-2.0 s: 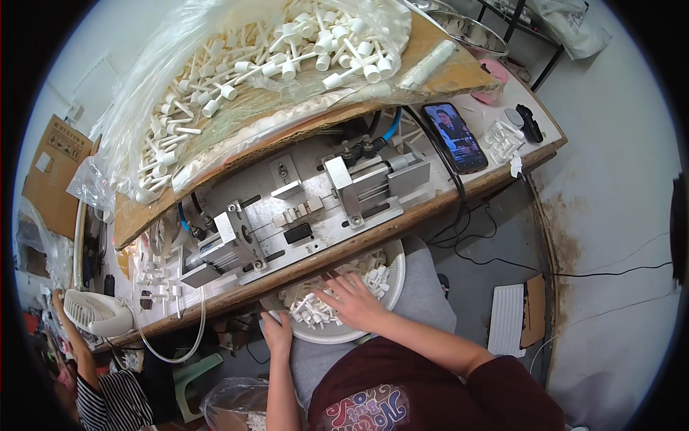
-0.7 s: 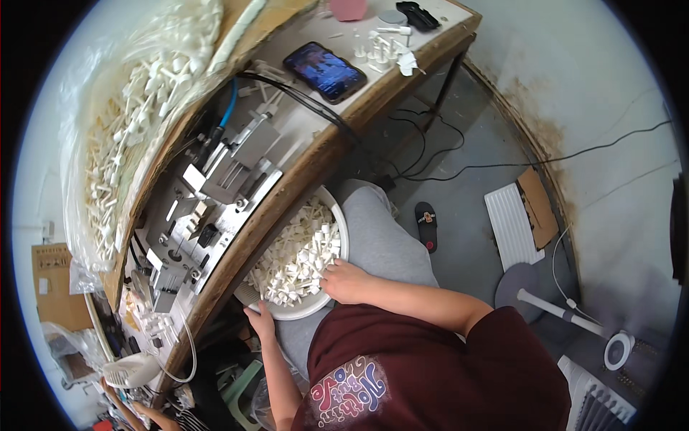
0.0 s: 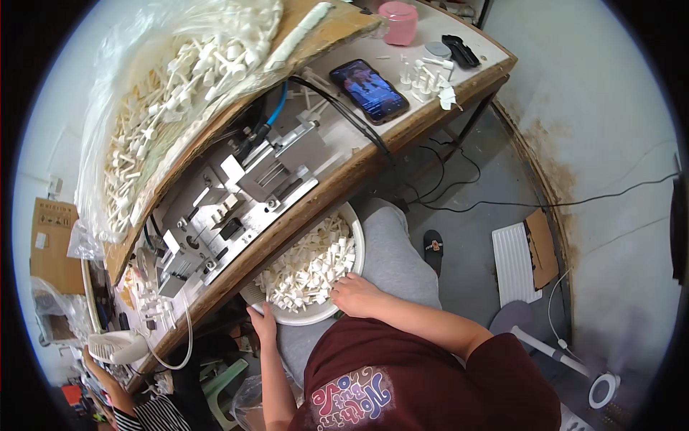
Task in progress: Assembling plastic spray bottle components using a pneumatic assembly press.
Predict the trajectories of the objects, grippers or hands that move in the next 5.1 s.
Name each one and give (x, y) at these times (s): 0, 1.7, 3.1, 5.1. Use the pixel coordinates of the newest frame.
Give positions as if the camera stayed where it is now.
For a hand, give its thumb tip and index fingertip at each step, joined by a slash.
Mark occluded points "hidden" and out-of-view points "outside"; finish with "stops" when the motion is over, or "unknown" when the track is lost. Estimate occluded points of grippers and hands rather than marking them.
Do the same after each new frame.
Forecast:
round white plastic basket: (306, 266) (309, 273) (252, 278) (252, 278)
left hand: (264, 302)/(253, 300) (286, 307)/(267, 303) (279, 321)/(237, 318) (256, 250)/(236, 246)

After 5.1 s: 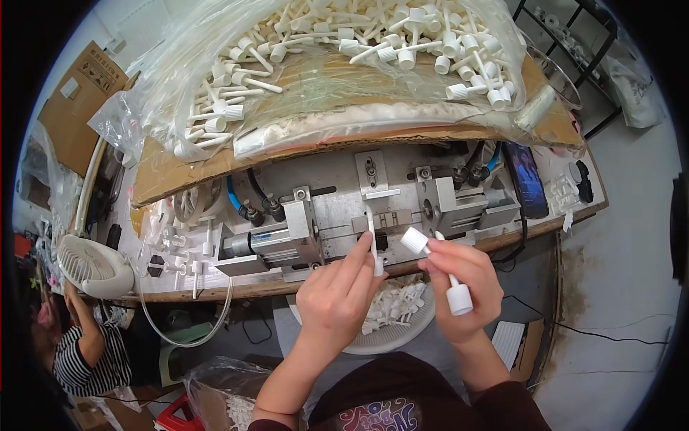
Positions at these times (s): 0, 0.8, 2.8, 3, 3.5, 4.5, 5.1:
white plastic cap with stem: (374, 244) (373, 220) hidden hidden hidden hidden hidden
white plastic cap with stem: (423, 248) (443, 256) (372, 230) (373, 253) hidden hidden hidden
white plastic cap with stem: (454, 283) (476, 287) (417, 257) (398, 250) (371, 223) (354, 287) hidden
left hand: (380, 276)/(367, 263) (382, 273)/(378, 259) (374, 277)/(377, 254) (380, 304)/(378, 279) (246, 106)/(258, 83) (297, 53)/(297, 53) (342, 41)/(346, 37)
right hand: (422, 266)/(431, 253) (447, 269)/(454, 259) (407, 292)/(415, 267) (400, 285)/(402, 263) (389, 270)/(381, 255) (365, 325)/(365, 312) (562, 220)/(570, 214)

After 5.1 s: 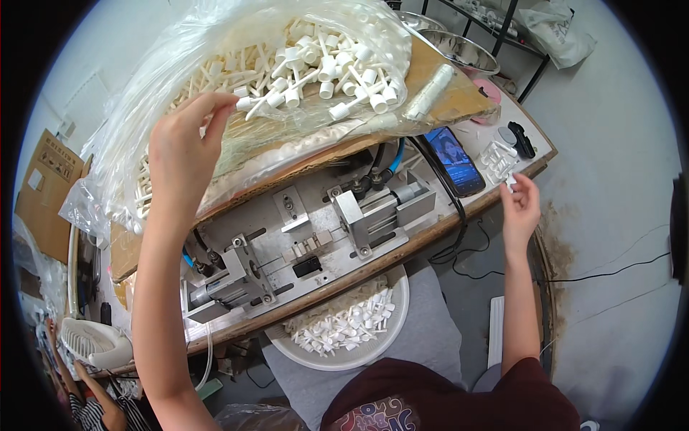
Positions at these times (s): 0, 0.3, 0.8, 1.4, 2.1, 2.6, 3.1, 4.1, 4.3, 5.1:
white plastic cap with stem: hidden hidden hidden (389, 309) (376, 320) (378, 321) (352, 336) (303, 250) (302, 249) hidden
white plastic cap with stem: hidden (191, 152) (191, 152) (191, 152) (191, 152) (191, 152) (191, 152) (202, 141) (209, 136) (197, 243)
small white tissue scrap: hidden hidden (505, 164) (371, 309) (350, 316) (350, 316) (327, 314) hidden hidden hidden
left hand: (228, 108)/(232, 102) (280, 213)/(288, 198) (304, 303)/(305, 289) (335, 316)/(333, 304) (337, 319)/(336, 304) (335, 320)/(333, 309) (321, 319)/(320, 305) (190, 150)/(199, 129) (198, 145)/(206, 128) (205, 290)/(184, 242)
right hand: (502, 185)/(509, 177) (507, 168)/(510, 166) (500, 168)/(505, 167) (382, 310)/(375, 305) (360, 328)/(356, 310) (355, 330)/(355, 310) (349, 366)/(347, 339) (322, 289)/(317, 275) (329, 289)/(322, 277) (189, 149)/(193, 119)

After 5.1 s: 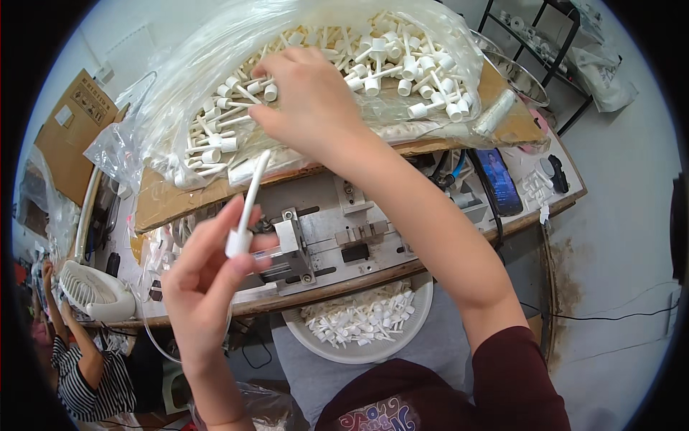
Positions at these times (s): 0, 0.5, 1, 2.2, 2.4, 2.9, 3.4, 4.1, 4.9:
white plastic cap with stem: (248, 210) (327, 289) (351, 265) (352, 250) hidden hidden hidden hidden hidden
white plastic cap with stem: hidden hidden (310, 105) (363, 241) (355, 258) (352, 239) (350, 253) hidden hidden
white plastic cap with stem: hidden hidden hidden (395, 279) (406, 268) (426, 252) (390, 259) (349, 234) hidden
white plastic cap with stem: hidden hidden hidden (293, 99) (293, 99) (293, 99) (293, 99) (300, 103) (349, 248)
left hand: (249, 262)/(235, 206) (337, 324)/(326, 300) (356, 302)/(352, 279) (376, 288)/(365, 265) (367, 293)/(362, 270) (362, 281)/(360, 259) (342, 266)/(338, 238) (317, 114)/(287, 101) (349, 287)/(351, 260)
right hand: (249, 112)/(259, 83) (258, 96)/(265, 80) (314, 103)/(308, 100) (373, 273)/(366, 253) (382, 272)/(376, 253) (421, 289)/(424, 235) (387, 295)/(392, 270) (372, 277)/(365, 266) (361, 76)/(339, 72)

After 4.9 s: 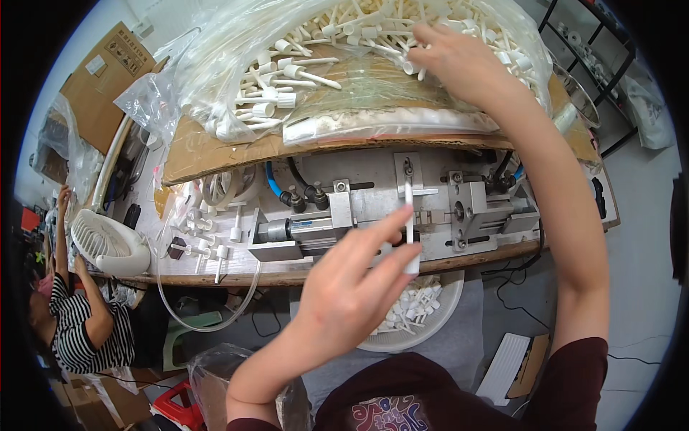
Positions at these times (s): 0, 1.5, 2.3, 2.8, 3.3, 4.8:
white plastic cap with stem: hidden (414, 255) (405, 220) hidden hidden hidden
white plastic cap with stem: hidden (448, 219) (471, 260) (409, 248) (406, 222) hidden
white plastic cap with stem: hidden (464, 228) (498, 271) (492, 266) (482, 279) (367, 293)
left hand: (401, 274)/(413, 246) (414, 297)/(417, 268) (411, 275)/(413, 247) (410, 286)/(414, 262) (405, 270)/(411, 248) (370, 320)/(370, 303)
right hand: (440, 59)/(418, 50) (437, 266)/(448, 240) (452, 285)/(472, 271) (475, 274)/(475, 256) (474, 285)/(480, 264) (225, 119)/(241, 72)

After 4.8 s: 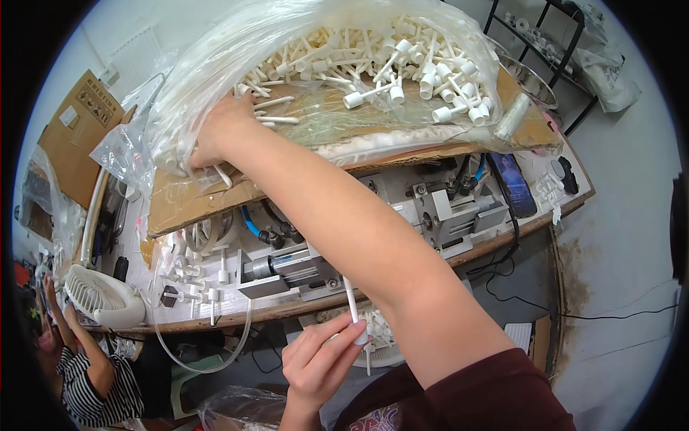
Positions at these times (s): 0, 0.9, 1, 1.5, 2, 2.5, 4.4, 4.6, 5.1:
white plastic cap with stem: (354, 312) (385, 283) (383, 277) (376, 240) (376, 239) (381, 258) hidden hidden hidden
bunch of white stemmed caps: (219, 167) (319, 110) (319, 115) (339, 121) stops
white plastic cap with stem: hidden hidden hidden hidden (377, 85) (426, 146) (381, 248) (380, 239) (387, 258)
white plastic cap with stem: hidden hidden hidden hidden hidden (468, 92) (466, 262) (469, 254) (420, 267)
left hand: (362, 337)/(358, 321) (388, 315)/(389, 296) (389, 310)/(389, 290) (388, 281)/(386, 263) (389, 281)/(387, 262) (404, 286)/(384, 242) (397, 293)/(388, 271) (396, 283)/(389, 264) (384, 257)/(385, 233)
right hand: (198, 167)/(206, 119) (333, 119)/(308, 96) (338, 115)/(317, 79) (380, 117)/(387, 106) (391, 102)/(391, 91) (444, 117)/(425, 117) (461, 265)/(437, 247) (502, 258)/(449, 231) (421, 296)/(424, 275)

